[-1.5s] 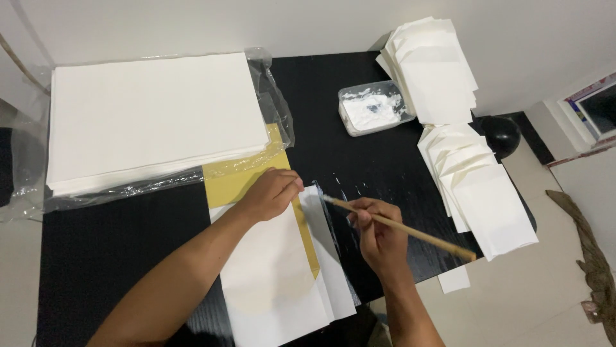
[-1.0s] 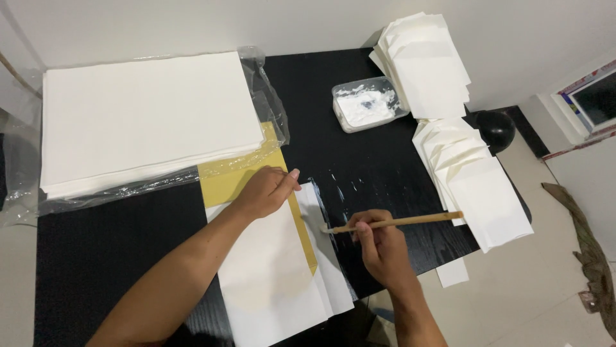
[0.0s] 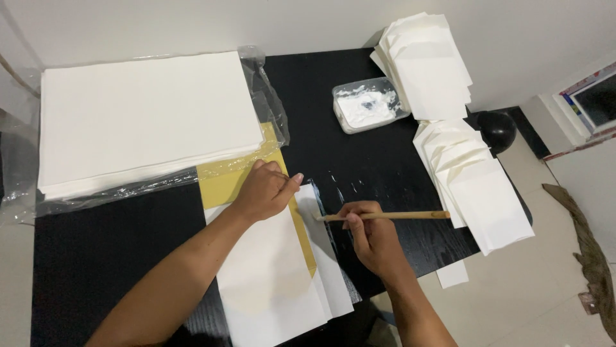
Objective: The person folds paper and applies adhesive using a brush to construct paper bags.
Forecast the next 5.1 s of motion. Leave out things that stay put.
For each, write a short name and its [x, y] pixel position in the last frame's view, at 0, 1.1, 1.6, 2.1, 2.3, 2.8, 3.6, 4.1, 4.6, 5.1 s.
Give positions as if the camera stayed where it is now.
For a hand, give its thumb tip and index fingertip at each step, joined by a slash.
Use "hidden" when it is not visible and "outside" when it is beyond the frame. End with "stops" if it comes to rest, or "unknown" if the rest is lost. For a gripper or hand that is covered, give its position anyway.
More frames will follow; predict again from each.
wooden-handled glue brush: [383, 216] [428, 98] [464, 121] [432, 222] [421, 217] [442, 117] [440, 207] [398, 269] [408, 279] [414, 287]
left hand: [304, 175]/[282, 201] [299, 168]/[288, 197] [299, 172]/[287, 199] [299, 171]/[287, 198] [298, 172]/[286, 199] [299, 172]/[289, 199] [303, 178]/[294, 200] stops
right hand: [352, 211]/[350, 214] [408, 93]/[403, 98] [446, 108]/[447, 110] [423, 211]/[424, 210] [416, 207]/[416, 207] [419, 105]/[421, 106] [407, 185]/[396, 199] [364, 257]/[361, 251] [377, 261]/[367, 257] [380, 272]/[370, 278]

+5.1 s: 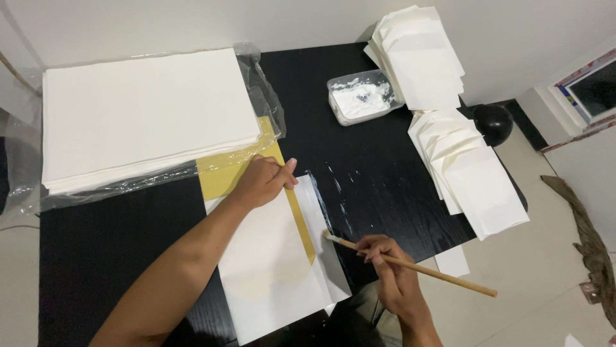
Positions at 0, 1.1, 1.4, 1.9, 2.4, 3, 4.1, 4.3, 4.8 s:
wooden-handled glue brush: [410, 265] [406, 262] [403, 261] [418, 259] [413, 277] [486, 194] [450, 168] [436, 219] [426, 291]
right hand: [377, 252]/[368, 259] [374, 247]/[364, 242] [368, 251]/[361, 253] [382, 262]/[376, 273] [379, 264]/[369, 273] [437, 168]/[420, 181] [426, 162]/[434, 159] [408, 220]/[412, 212] [374, 267]/[379, 266]

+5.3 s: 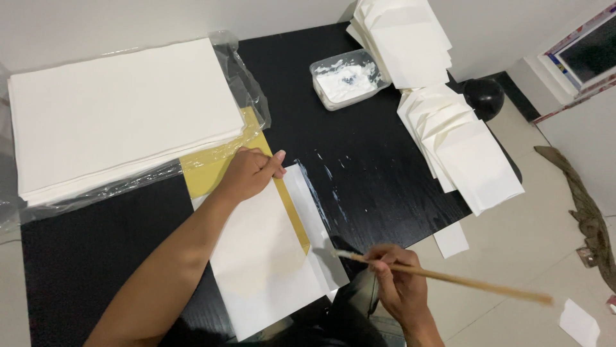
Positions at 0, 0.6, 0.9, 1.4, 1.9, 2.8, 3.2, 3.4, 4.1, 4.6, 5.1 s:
wooden-handled glue brush: [439, 276] [412, 258] [417, 267] [416, 283] [438, 299] [462, 330] [430, 315] [428, 306] [465, 338] [462, 314] [362, 299]
right hand: [379, 263]/[384, 261] [359, 260]/[364, 257] [366, 275]/[370, 272] [362, 266]/[357, 266] [378, 295]/[370, 288] [387, 295]/[381, 287] [370, 298]/[363, 291] [374, 301]/[368, 297] [394, 302]/[389, 296] [396, 292]/[388, 285] [369, 322]/[345, 300]

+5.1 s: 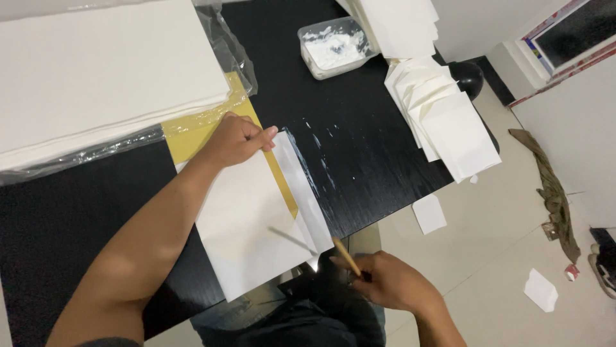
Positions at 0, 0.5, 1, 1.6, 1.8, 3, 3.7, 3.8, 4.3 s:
wooden-handled glue brush: [349, 261] [339, 257] [342, 258] [347, 253] [355, 254] [359, 255] [379, 209] [381, 200] [399, 148]
right hand: [357, 282]/[333, 263] [349, 282]/[350, 281] [356, 282]/[330, 255] [353, 276]/[332, 240] [355, 279]/[351, 277] [358, 273]/[361, 279] [331, 198]/[321, 196] [331, 196]/[326, 201] [340, 172]/[337, 181]

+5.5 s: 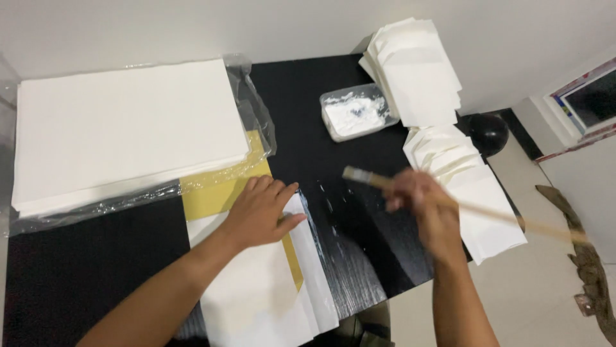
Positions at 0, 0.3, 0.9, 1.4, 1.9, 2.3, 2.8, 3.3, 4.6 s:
wooden-handled glue brush: [462, 205] [401, 137] [363, 154] stops
left hand: [302, 217]/[296, 186] [306, 220]/[291, 183] [302, 224]/[285, 193] [303, 209]/[289, 188] [260, 296]/[241, 242] [269, 316]/[241, 238] [271, 303]/[262, 224] [275, 301]/[261, 219] [277, 295]/[270, 224]
right hand: [418, 182]/[386, 189] [372, 125]/[371, 122] [385, 198]/[408, 187] [340, 342]/[336, 317] [317, 318]/[315, 298] [320, 262]/[324, 241] [287, 244]/[306, 216] [280, 242]/[297, 215] [301, 260]/[290, 240]

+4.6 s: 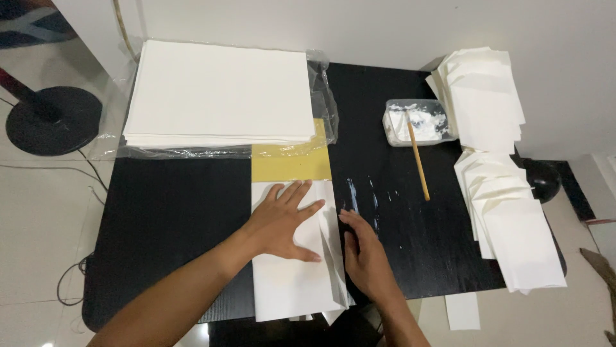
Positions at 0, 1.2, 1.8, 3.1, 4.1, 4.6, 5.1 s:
left hand: [319, 261]/[324, 201] [320, 230]/[322, 200] [317, 222]/[320, 200] [282, 285]/[290, 253] [290, 260]/[296, 237] [289, 248]/[286, 219] [300, 247]/[298, 215]
right hand: [347, 236]/[341, 217] [314, 322]/[324, 277] [313, 241]/[317, 213] [329, 309]/[334, 271] [316, 270]/[326, 236] [321, 252]/[325, 230] [317, 256]/[312, 234]

